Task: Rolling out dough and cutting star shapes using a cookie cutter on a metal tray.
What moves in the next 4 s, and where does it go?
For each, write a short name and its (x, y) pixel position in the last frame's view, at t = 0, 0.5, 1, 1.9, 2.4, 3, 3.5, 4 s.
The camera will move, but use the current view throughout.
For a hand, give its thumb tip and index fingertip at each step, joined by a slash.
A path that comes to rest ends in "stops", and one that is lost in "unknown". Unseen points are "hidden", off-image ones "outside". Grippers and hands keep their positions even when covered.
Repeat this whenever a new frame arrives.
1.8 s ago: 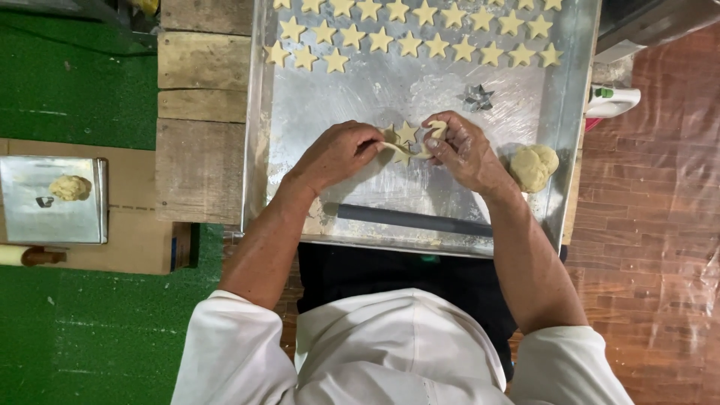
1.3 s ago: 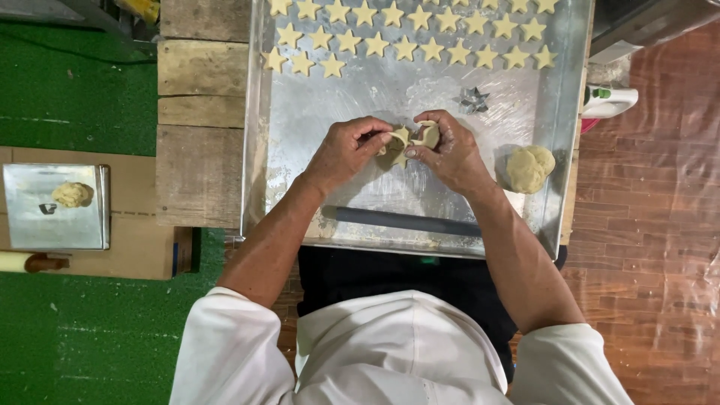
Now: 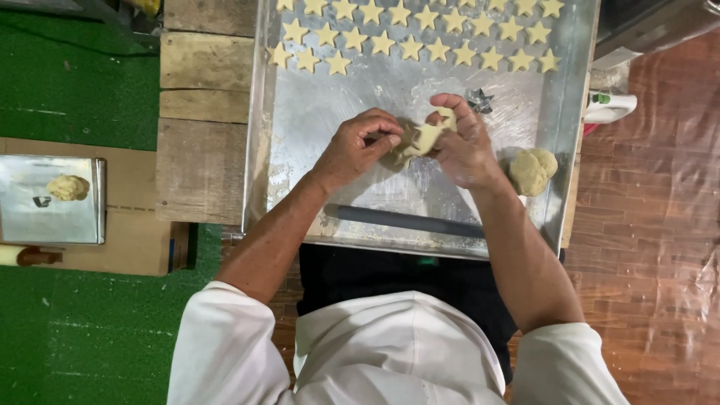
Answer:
scrap piece of dough: (429, 134) (480, 199) (476, 196) (469, 190) stops
star-shaped dough cutout: (407, 135) (407, 135) (407, 135) (404, 137) (398, 102) (372, 75) (372, 76) (368, 69)
left hand: (399, 137)/(402, 135) (373, 122)/(376, 122) (376, 120)/(380, 120) (375, 118)/(379, 119) (374, 117)/(377, 116) stops
right hand: (433, 135)/(435, 98) (488, 207)/(461, 171) (428, 144)/(426, 127) (412, 142)/(413, 133) (407, 105)/(409, 91) (383, 92)/(383, 67) (378, 93)/(382, 72) (372, 82)/(373, 64)

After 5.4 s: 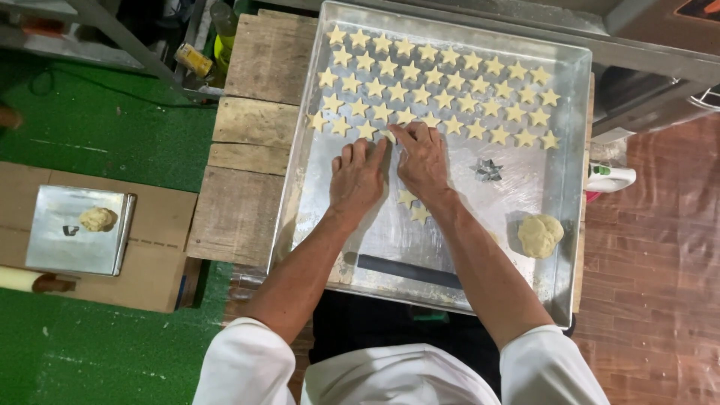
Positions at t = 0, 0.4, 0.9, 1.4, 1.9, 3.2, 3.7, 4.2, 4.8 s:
star-shaped dough cutout: (406, 197) (406, 197) (406, 197) (408, 198) (407, 196) (417, 177) (414, 142) stops
right hand: (408, 147)/(391, 129) (414, 147)/(395, 131) (427, 196)/(412, 186) (414, 202)/(409, 191) (410, 201)/(408, 193) (430, 172)/(425, 172) (426, 146)/(423, 140) (427, 143)/(425, 136) (436, 146)/(431, 135)

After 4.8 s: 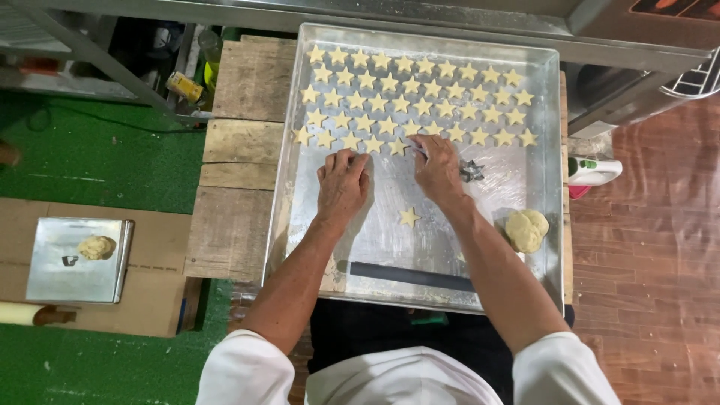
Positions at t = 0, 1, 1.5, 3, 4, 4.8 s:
star-shaped dough cutout: (408, 217) (407, 217) (405, 218) (411, 198) (421, 161) (421, 150)
right hand: (417, 151)/(411, 141) (415, 221)/(408, 212) (413, 220)/(409, 211) (423, 198)/(416, 182) (434, 164)/(431, 160) (433, 154)/(429, 149)

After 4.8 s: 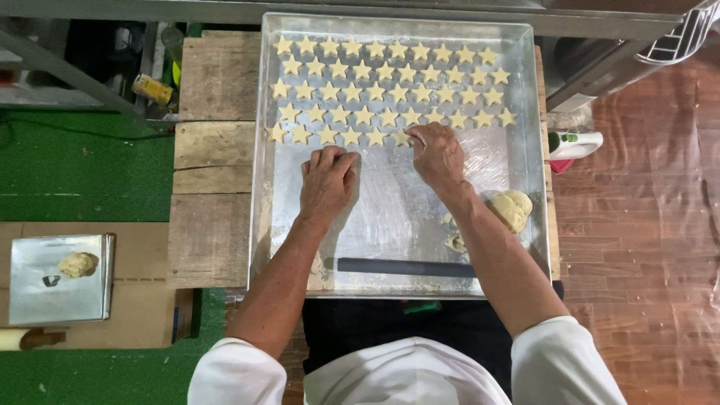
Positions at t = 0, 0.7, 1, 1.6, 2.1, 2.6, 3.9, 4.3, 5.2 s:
scrap piece of dough: (454, 237) (454, 237) (458, 234) (420, 198) (407, 183) (406, 181) (408, 183) (403, 185) (409, 175)
left hand: (352, 171)/(355, 161) (353, 172)/(355, 160) (353, 171)/(356, 160) (429, 215)/(432, 175) (405, 187)/(418, 160) (414, 181)/(418, 176) (410, 183)/(415, 180) (407, 187)/(399, 173) (403, 181)/(409, 163)
right hand: (413, 140)/(409, 136) (464, 195)/(449, 190) (465, 247)/(458, 221) (426, 202)/(424, 188) (408, 192)/(411, 178) (421, 180)/(411, 176) (417, 184)/(420, 172) (406, 194)/(406, 175) (417, 186)/(417, 164)

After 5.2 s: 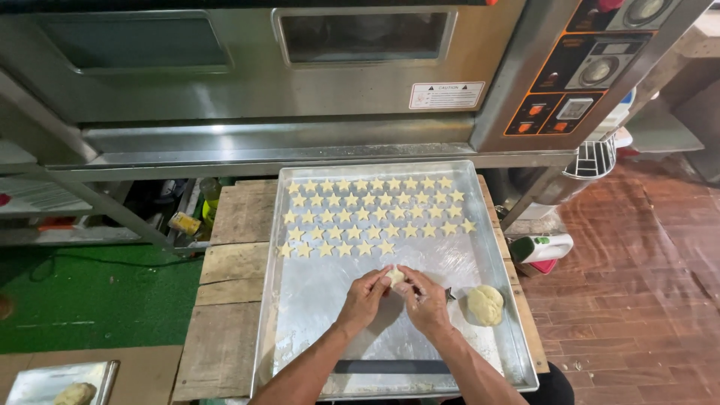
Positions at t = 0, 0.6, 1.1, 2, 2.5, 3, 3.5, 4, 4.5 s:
scrap piece of dough: (395, 276) (396, 286) (390, 294) (391, 319) (392, 307) (392, 309) (397, 292) (394, 295) (400, 298)
left hand: (388, 279)/(393, 265) (390, 284)/(398, 286) (389, 301)/(388, 292) (383, 307)/(393, 313) (385, 298)/(392, 298) (379, 295)/(389, 299) (400, 297)/(396, 287) (385, 299)/(389, 291) (396, 301)/(394, 295)
right hand: (401, 284)/(399, 266) (396, 295)/(400, 285) (394, 297)/(401, 288) (391, 315)/(397, 307) (390, 316)/(388, 299) (390, 314)/(389, 294) (403, 291)/(402, 281) (392, 305)/(393, 281) (406, 295)/(401, 288)

